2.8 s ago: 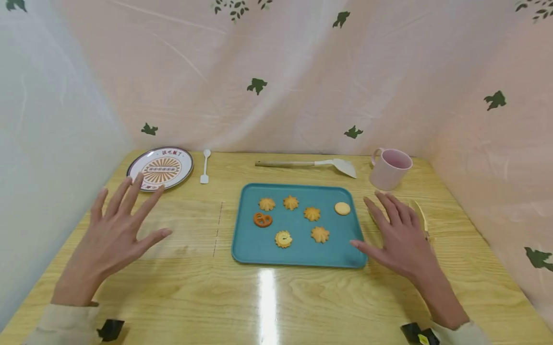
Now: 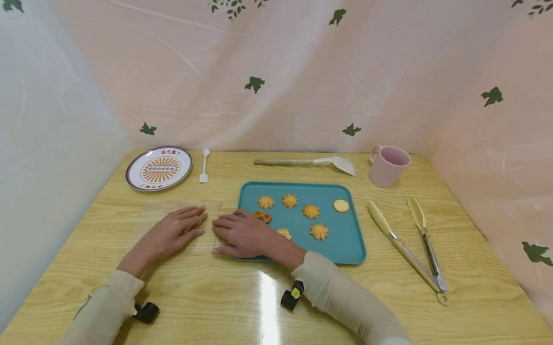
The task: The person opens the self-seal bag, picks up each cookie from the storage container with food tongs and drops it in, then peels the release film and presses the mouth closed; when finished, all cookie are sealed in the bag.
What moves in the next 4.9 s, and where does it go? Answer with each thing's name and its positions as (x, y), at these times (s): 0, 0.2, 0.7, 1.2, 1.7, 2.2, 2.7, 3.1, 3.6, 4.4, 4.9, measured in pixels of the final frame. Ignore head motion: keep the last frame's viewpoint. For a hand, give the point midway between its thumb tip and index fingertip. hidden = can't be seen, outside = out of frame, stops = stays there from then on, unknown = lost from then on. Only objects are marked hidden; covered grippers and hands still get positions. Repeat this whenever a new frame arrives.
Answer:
left hand: (206, 222) (206, 223) (205, 223) (201, 219) (195, 215) stops
right hand: (214, 239) (214, 240) (214, 240) (214, 240) (215, 240) (215, 239) (213, 235) (217, 229) (241, 223) (329, 216) (382, 220)

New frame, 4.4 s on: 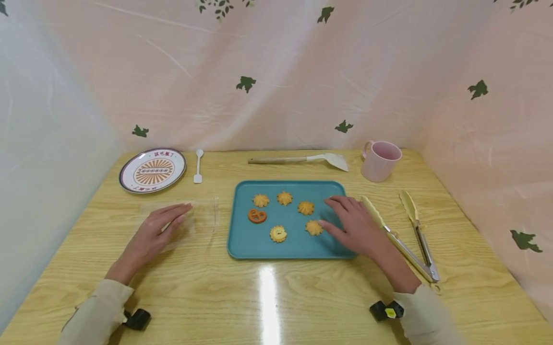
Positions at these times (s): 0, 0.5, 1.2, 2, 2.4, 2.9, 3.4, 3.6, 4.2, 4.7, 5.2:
yellow-tipped metal food tongs: (407, 239) (407, 239) (407, 239) (404, 238) (403, 238) (402, 234) (395, 227) (389, 226) (367, 226) (356, 222) (350, 216)
right hand: (323, 212) (375, 214) (404, 225) (410, 240) (409, 239) (410, 235) (398, 229) (393, 231) (371, 227) (359, 222) (356, 217)

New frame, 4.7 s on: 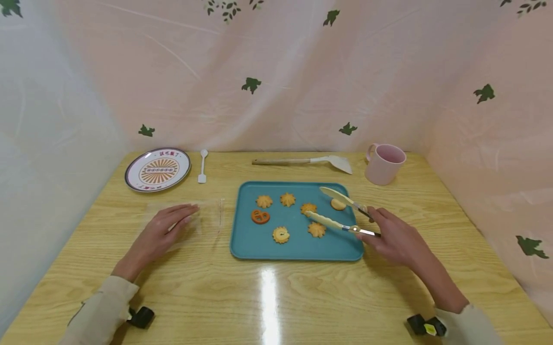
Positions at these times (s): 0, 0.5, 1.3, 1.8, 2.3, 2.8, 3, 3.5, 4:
yellow-tipped metal food tongs: (360, 222) (354, 217) (352, 218) (352, 218) (351, 217) (344, 215) (339, 215) (318, 214) (292, 215)
golden flower-shaped cookie: (308, 209) (308, 209) (308, 209) (308, 209) (306, 209) (300, 208) (294, 207) (274, 208) (248, 213)
right hand: (362, 224) (359, 219) (357, 221) (357, 221) (356, 219) (350, 218) (345, 217) (325, 217) (298, 216)

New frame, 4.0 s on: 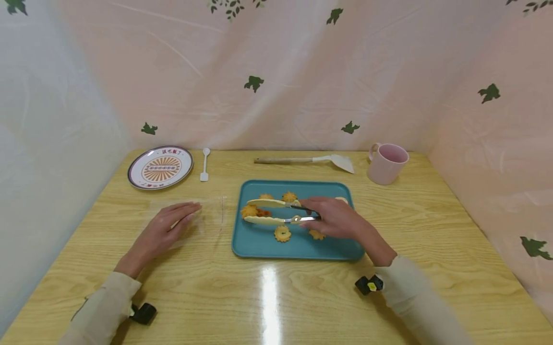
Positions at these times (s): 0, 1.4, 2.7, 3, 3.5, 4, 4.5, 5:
yellow-tipped metal food tongs: (294, 214) (245, 213) (230, 216) (232, 215) (250, 212) (282, 208) (312, 205) (327, 205)
golden flower-shaped cookie: (250, 212) (206, 217) (192, 224) stops
right hand: (300, 215) (253, 216) (237, 218) (239, 217) (257, 214) (288, 209) (316, 211) (333, 209)

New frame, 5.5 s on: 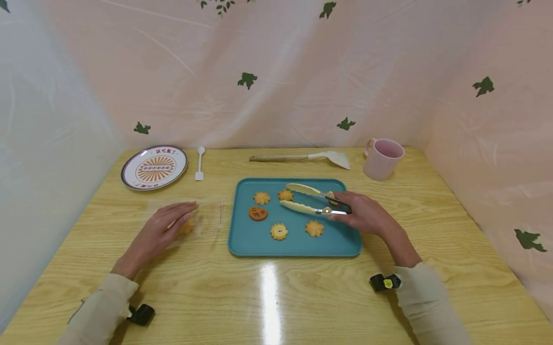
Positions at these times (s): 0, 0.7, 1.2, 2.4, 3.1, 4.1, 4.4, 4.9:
yellow-tipped metal food tongs: (325, 204) (324, 204) (324, 204) (321, 205) (318, 206) stops
golden flower-shaped cookie: (286, 196) (286, 196) (286, 196) (283, 197) (279, 199) (276, 204) stops

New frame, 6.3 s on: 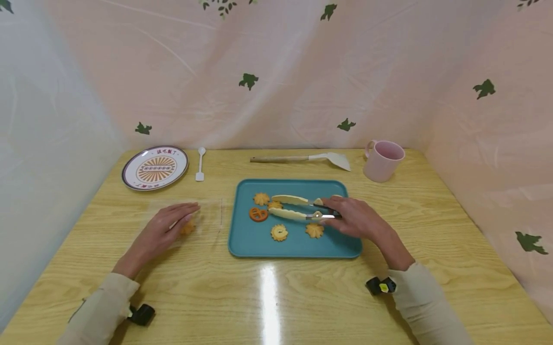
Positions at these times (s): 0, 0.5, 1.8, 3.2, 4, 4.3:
yellow-tipped metal food tongs: (314, 210) (314, 210) (313, 208) (266, 213) (243, 216) (235, 217)
golden flower-shaped cookie: (276, 205) (275, 206) (272, 203) (223, 215) (202, 220) (195, 221)
right hand: (322, 212) (321, 210) (319, 211) (273, 213) (251, 220) (246, 223)

